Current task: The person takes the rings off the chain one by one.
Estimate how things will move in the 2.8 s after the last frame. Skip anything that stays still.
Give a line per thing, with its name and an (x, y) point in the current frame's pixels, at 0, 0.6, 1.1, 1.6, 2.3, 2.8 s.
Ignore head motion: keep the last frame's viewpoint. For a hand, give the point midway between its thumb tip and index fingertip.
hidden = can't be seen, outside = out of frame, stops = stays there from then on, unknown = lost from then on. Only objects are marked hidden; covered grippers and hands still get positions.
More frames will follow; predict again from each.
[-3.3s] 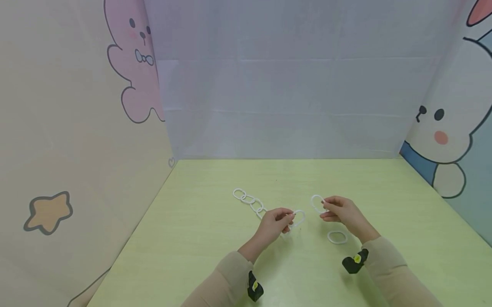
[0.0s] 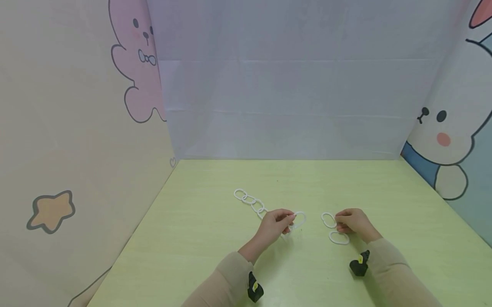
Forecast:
right hand: (335, 219) (336, 215) (336, 208) (331, 199) (322, 194) unknown

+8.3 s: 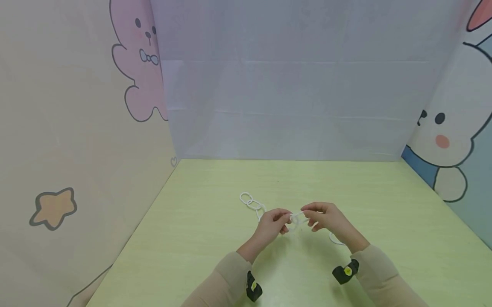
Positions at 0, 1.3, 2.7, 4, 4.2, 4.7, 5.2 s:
white plastic ring chain: (261, 213) (261, 212) (261, 212) (270, 225) stops

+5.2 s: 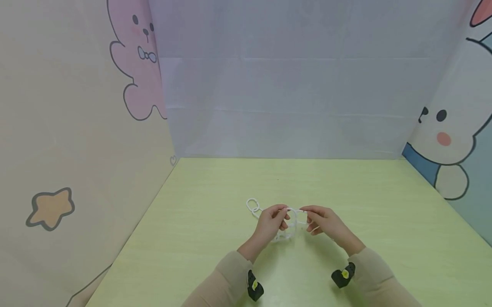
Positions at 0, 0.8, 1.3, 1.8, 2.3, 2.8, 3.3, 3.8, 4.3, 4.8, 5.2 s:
white plastic ring: (301, 217) (309, 219) (313, 223) (314, 227) (315, 229) (315, 233) (315, 235) stops
right hand: (302, 211) (310, 213) (313, 218) (314, 222) (316, 223) (317, 229) (317, 232) (319, 234) (318, 231) (319, 223) (318, 218)

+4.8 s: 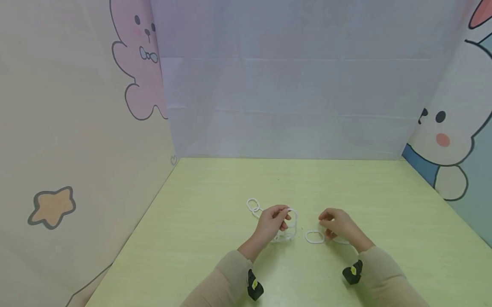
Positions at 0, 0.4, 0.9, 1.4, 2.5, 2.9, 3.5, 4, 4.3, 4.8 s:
right hand: (319, 223) (318, 218) (317, 213) (312, 210) (302, 210) (298, 211) (294, 215) (295, 215) (296, 213) (298, 209)

